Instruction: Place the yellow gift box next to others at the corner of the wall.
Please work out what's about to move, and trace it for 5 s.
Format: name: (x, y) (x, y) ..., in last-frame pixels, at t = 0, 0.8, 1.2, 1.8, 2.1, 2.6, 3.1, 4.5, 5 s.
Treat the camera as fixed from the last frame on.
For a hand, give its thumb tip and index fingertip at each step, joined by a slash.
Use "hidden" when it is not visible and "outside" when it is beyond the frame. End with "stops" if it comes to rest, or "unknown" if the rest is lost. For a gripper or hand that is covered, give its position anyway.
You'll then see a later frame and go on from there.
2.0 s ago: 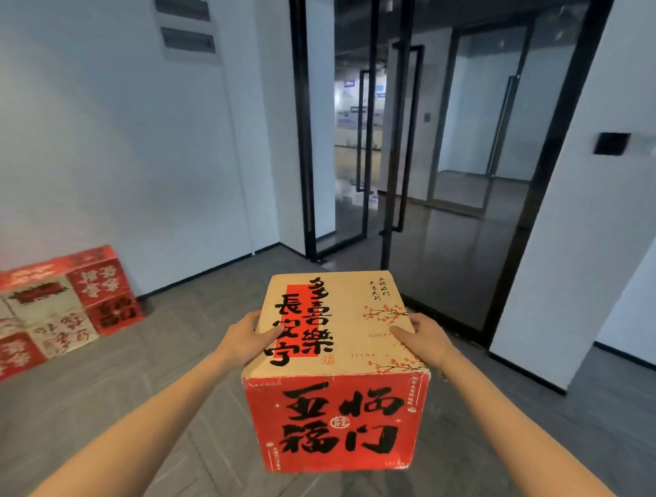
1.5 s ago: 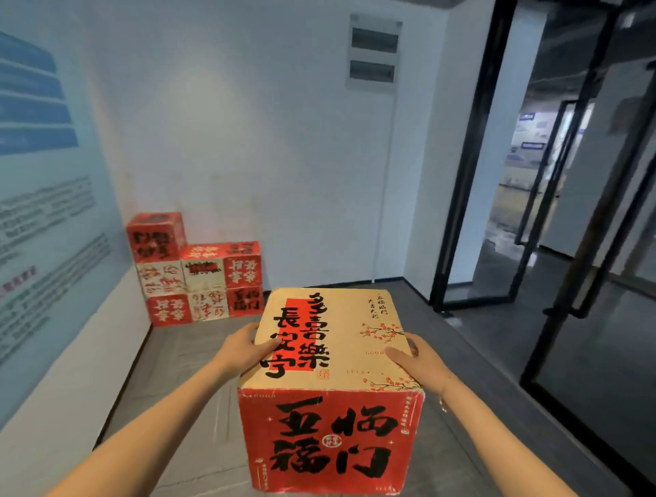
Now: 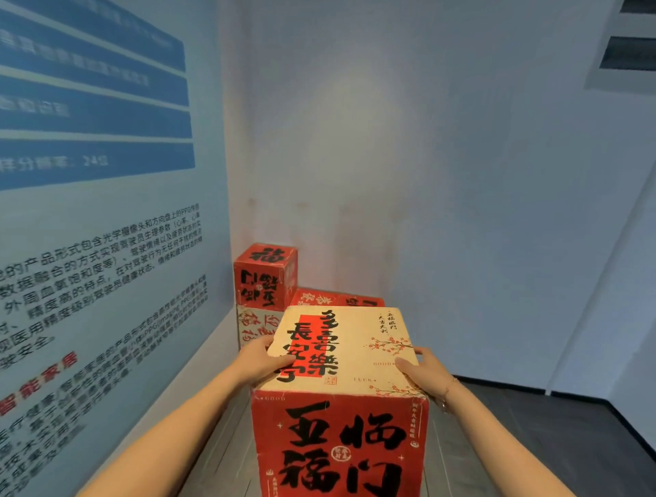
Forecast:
yellow-topped red gift box with black calligraphy: (339, 398) (311, 272) (315, 261) (327, 245) (323, 248) (317, 258) stops
left hand: (295, 358)/(288, 350) (289, 256)/(284, 251) (296, 248)/(293, 246) (311, 235)/(306, 234) (309, 240)/(302, 238) (303, 257)/(293, 251) (300, 261)/(292, 254) stops
right hand: (395, 359)/(404, 352) (343, 259)/(350, 256) (344, 249)/(349, 248) (350, 240)/(354, 240) (345, 247)/(349, 247) (336, 261)/(341, 259) (334, 267)/(340, 266) stops

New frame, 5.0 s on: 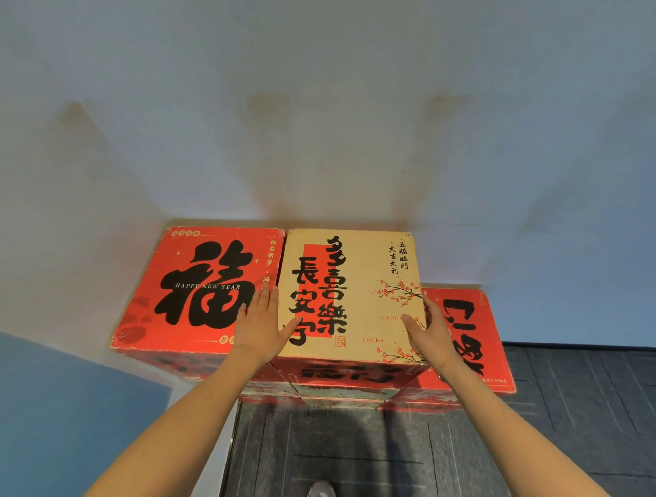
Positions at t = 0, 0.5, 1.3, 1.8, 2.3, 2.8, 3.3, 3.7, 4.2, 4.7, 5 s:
left hand: (300, 313)/(273, 282) (302, 311)/(291, 284) (547, 385)/(534, 340) outside unknown
right hand: (402, 316)/(418, 295) (421, 319)/(439, 304) outside unknown

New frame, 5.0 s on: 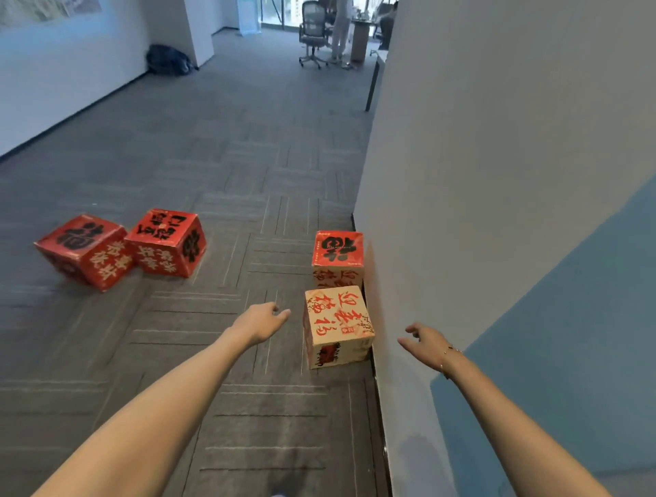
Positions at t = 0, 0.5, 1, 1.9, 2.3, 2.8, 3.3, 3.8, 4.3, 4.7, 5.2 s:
yellow gift box with red calligraphy: (338, 325) (338, 325) (338, 325) (335, 322) (321, 302) (288, 250) (205, 211) outside hidden hidden hidden
left hand: (290, 310)/(276, 307) (299, 265)/(287, 269) (314, 284)/(304, 289) (317, 311)/(312, 313) (300, 284)/(296, 285) (260, 225)/(255, 228) (163, 179)/(147, 183) outside unknown
right hand: (398, 338)/(406, 329) (378, 278)/(385, 276) (363, 290)/(367, 293) (358, 309)/(360, 313) (341, 279)/(345, 283) (307, 219)/(313, 216) (226, 159)/(233, 157) outside unknown

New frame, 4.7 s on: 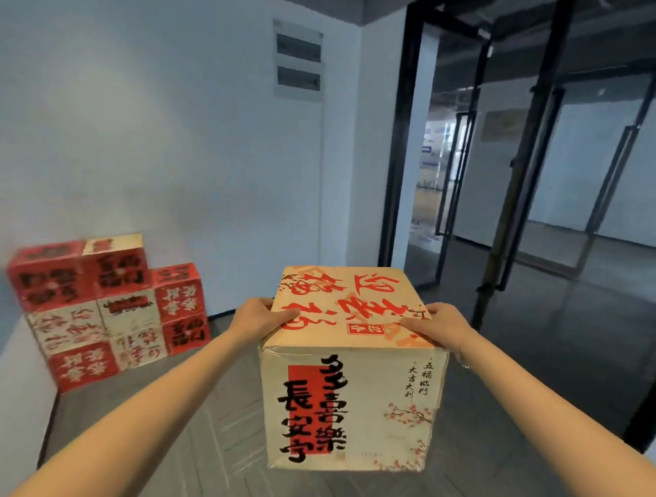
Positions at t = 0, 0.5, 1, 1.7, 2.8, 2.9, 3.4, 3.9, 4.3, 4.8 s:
yellow gift box with red calligraphy: (353, 366) (247, 319) (180, 275) (183, 235) (175, 216) (176, 216) (179, 214) (173, 223) (168, 229) (168, 236)
left hand: (300, 306)/(288, 308) (196, 289)/(184, 293) (139, 251)/(131, 260) (150, 216)/(144, 224) (153, 206)/(149, 210) (155, 206)/(150, 210) (160, 208)/(156, 211) (156, 221)/(151, 222) (153, 230)/(150, 228) (155, 233)/(144, 236)
right hand: (398, 321)/(409, 323) (277, 280)/(286, 288) (210, 245)/(216, 249) (205, 211)/(210, 219) (196, 202)/(196, 208) (196, 203)/(196, 208) (198, 205)/(197, 209) (191, 216)/(191, 220) (188, 226)/(188, 229) (189, 233)/(189, 236)

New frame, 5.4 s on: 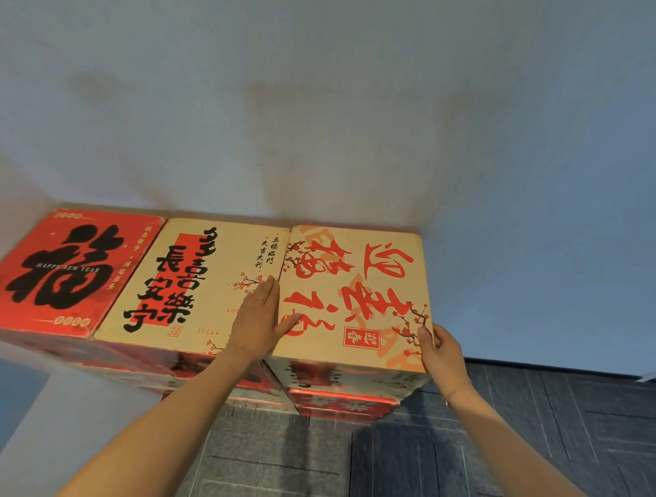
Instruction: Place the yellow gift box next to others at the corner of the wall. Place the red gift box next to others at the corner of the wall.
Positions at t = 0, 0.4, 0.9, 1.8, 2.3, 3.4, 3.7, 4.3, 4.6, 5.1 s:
yellow gift box with red calligraphy: (352, 309) (350, 314) (348, 316) (350, 315) (352, 316) (351, 321) (349, 319) (351, 327) stops
left hand: (302, 312)/(275, 277) (300, 315)/(275, 280) (299, 316)/(276, 281) (301, 312)/(277, 280) (301, 316)/(278, 281) (301, 321)/(278, 285) (300, 321)/(278, 285) (302, 319)/(284, 288) (362, 341)/(346, 304) outside
right hand: (419, 328)/(414, 328) (420, 331)/(416, 330) (420, 333)/(413, 330) (419, 330)/(415, 326) (420, 332)/(417, 328) (416, 336)/(425, 315) (413, 337)/(426, 309) (414, 342)/(424, 317) (474, 387)/(506, 355) outside

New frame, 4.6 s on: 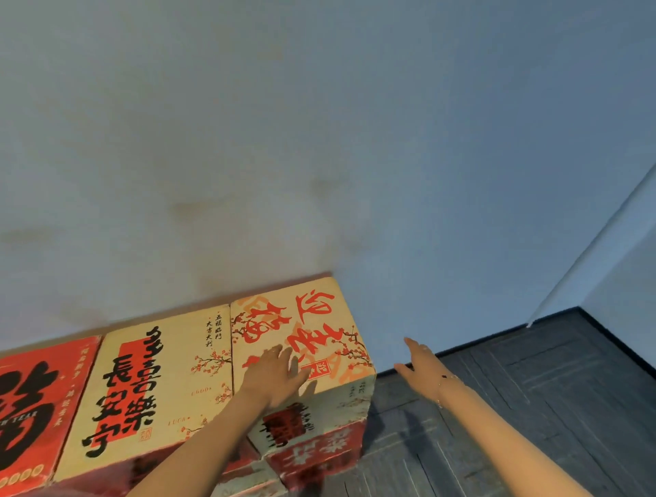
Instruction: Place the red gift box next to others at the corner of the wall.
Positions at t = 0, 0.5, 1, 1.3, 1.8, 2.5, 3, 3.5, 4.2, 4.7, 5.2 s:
left hand: (312, 364)/(292, 343) (515, 422)/(490, 374) outside unknown
right hand: (394, 362)/(407, 334) outside unknown

